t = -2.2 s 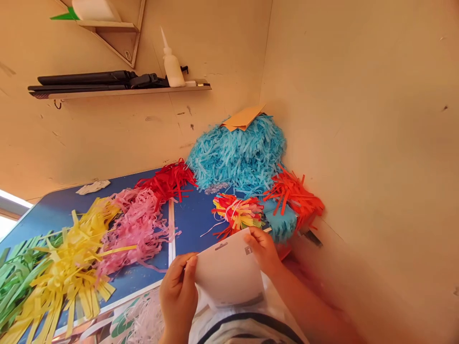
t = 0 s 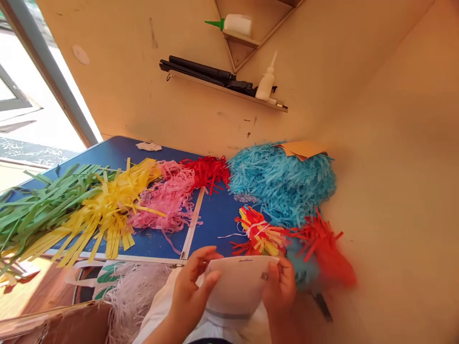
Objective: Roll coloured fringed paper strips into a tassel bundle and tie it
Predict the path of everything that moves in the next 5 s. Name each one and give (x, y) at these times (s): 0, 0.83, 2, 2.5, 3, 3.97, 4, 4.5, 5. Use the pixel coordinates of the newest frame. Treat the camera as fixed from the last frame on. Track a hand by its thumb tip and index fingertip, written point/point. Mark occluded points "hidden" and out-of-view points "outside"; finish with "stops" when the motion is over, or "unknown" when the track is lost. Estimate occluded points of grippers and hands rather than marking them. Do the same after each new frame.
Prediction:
white printed packaging pouch: (238, 286) (241, 303) hidden hidden outside outside outside outside outside
orange paper envelope: (304, 148) (304, 148) (304, 148) (312, 130) (286, 307) (256, 315) (256, 316) (255, 315) (253, 312)
left hand: (217, 269)/(217, 257) (226, 293)/(212, 303) unknown
right hand: (275, 264)/(272, 262) (258, 282)/(251, 284) (294, 217)/(288, 216) (327, 137)/(321, 143) (350, 306)/(339, 318) (270, 287)/(265, 292) (271, 287)/(265, 291) (272, 290)/(266, 289) (268, 299)/(274, 312)

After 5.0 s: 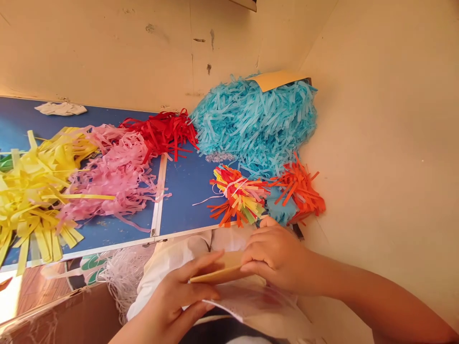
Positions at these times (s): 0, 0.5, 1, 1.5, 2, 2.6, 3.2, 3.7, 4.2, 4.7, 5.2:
white printed packaging pouch: (255, 311) (256, 319) (250, 315) (239, 253) (246, 245) (243, 241) (244, 248) (217, 260) (188, 202) (184, 198) (193, 199)
orange paper envelope: (228, 269) (219, 282) (222, 278) (236, 222) (241, 219) (242, 216) (244, 222) (213, 217) (148, 130) (175, 165) (175, 165)
left hand: (207, 303)/(220, 302) (214, 302)/(221, 314) (214, 304)/(223, 314) (208, 257)/(213, 264) (213, 262)/(217, 268) (215, 263)/(221, 262) (218, 267)/(217, 272) (162, 262)/(164, 259) (97, 122)/(113, 124) (188, 228)/(197, 209) (188, 208)/(193, 197)
right hand: (238, 262)/(246, 270) (249, 278)/(240, 276) (250, 281)/(242, 283) (266, 275)/(268, 280) (225, 264)/(226, 267) (224, 258)/(224, 263) (223, 260)/(240, 264) (286, 243)/(290, 231) (200, 243)/(185, 238) (184, 253)/(179, 251) (241, 185)/(236, 164)

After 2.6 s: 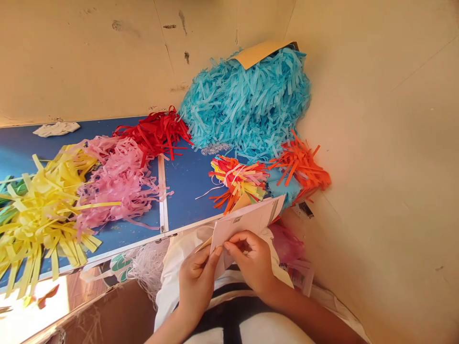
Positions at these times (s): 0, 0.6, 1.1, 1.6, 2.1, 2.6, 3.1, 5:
white printed packaging pouch: (245, 225) (248, 231) (221, 244) (182, 194) (184, 194) (194, 193) (210, 177) (246, 208)
orange paper envelope: (242, 202) (245, 207) (213, 206) (135, 133) (169, 163) stops
multicoloured tied tassel bundle: (238, 182) (238, 182) (238, 182) (238, 182) (238, 182) (234, 177) (239, 210) hidden
left hand: (221, 248)/(227, 246) (223, 251)/(225, 256) (167, 253)/(172, 251) (79, 132)/(98, 132) (194, 220)/(199, 202) (190, 202)/(193, 191) (209, 189)/(214, 178) (218, 178)/(219, 185)
right hand: (228, 242)/(228, 246) (229, 244)/(246, 245) (287, 220)/(291, 208) (199, 231)/(185, 228) (192, 243)/(188, 242) (238, 172)/(229, 152) (243, 216)/(229, 199) unknown

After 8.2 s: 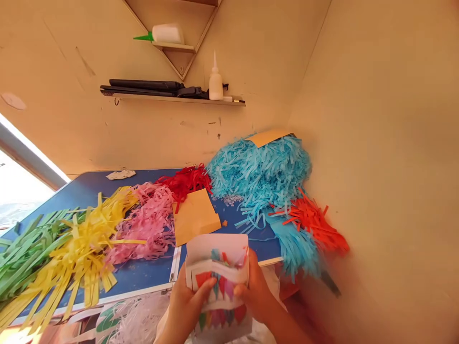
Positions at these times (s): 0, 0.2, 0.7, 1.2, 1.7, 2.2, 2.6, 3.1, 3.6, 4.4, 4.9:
white printed packaging pouch: (218, 287) (222, 279) (223, 277) (221, 284) (223, 274) (218, 295) (214, 297) (212, 296) (208, 294) (223, 280) (222, 274)
multicoloured tied tassel bundle: (219, 256) (222, 255) (229, 254) (224, 260) (224, 262) hidden hidden hidden (207, 289) hidden hidden
left hand: (215, 276)/(205, 265) (218, 259)/(208, 255) (209, 288)/(211, 288) (199, 270)/(202, 258) (198, 267)/(192, 252) (229, 253)/(231, 251) (218, 256)/(213, 264) (217, 255)/(211, 261) (176, 274)/(180, 272) (203, 251)/(203, 255) (200, 252)/(202, 252)
right hand: (237, 285)/(235, 244) (238, 257)/(240, 241) (241, 272)/(241, 256) (243, 273)/(244, 252) (252, 253)/(250, 250) (233, 259)/(235, 257) (231, 262)/(229, 258) (230, 271)/(230, 262) (239, 276)/(236, 262) (242, 263)/(242, 256) (238, 253)/(238, 249)

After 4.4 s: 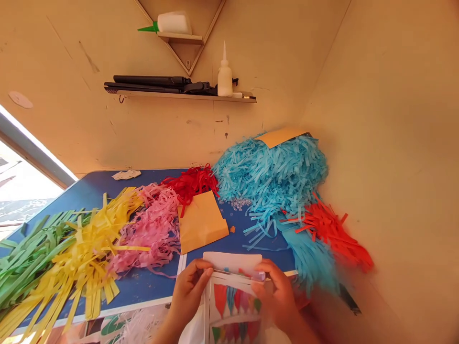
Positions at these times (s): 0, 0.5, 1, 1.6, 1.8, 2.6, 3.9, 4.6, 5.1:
white printed packaging pouch: (234, 301) (232, 289) (230, 289) (230, 298) (230, 302) (225, 313) (252, 320) (268, 319) (273, 321)
left hand: (211, 266)/(212, 269) (208, 266)/(210, 264) (206, 267)/(202, 250) (214, 274)/(213, 267) (214, 278)/(213, 270) (220, 289)/(220, 281) (247, 291)/(241, 279) (257, 286)/(260, 270) (270, 291)/(270, 283)
right hand: (255, 281)/(255, 272) (251, 268)/(250, 262) (251, 266)/(253, 240) (252, 271)/(247, 259) (254, 278)/(249, 268) (233, 286)/(226, 284) (262, 293)/(260, 275) (264, 291)/(268, 296) (260, 301)/(263, 296)

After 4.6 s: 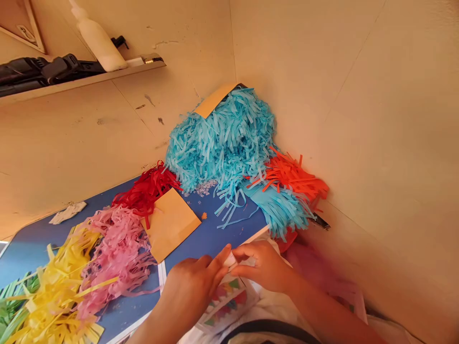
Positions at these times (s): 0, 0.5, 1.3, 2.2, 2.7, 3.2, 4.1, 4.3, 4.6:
white printed packaging pouch: (226, 300) (226, 304) (218, 307) (205, 299) (185, 295) (171, 292) (176, 287) stops
orange paper envelope: (171, 224) (171, 224) (171, 224) (171, 224) (171, 224) (170, 226) (176, 230) (175, 234) (174, 237)
left hand: (223, 268)/(227, 250) (224, 274)/(230, 262) (214, 288)/(223, 275) (197, 282)/(202, 270) (188, 266)/(194, 258) (179, 269)/(182, 253) (131, 238)/(137, 238) (124, 238)/(132, 243) (124, 239)/(134, 245)
right hand: (228, 271)/(235, 271) (229, 279)/(230, 274) (222, 285)/(222, 281) (222, 261)/(219, 258) (196, 222)/(193, 214) (193, 230)/(184, 223) (182, 198)/(187, 196) (186, 200)/(190, 201) (189, 199)/(194, 206)

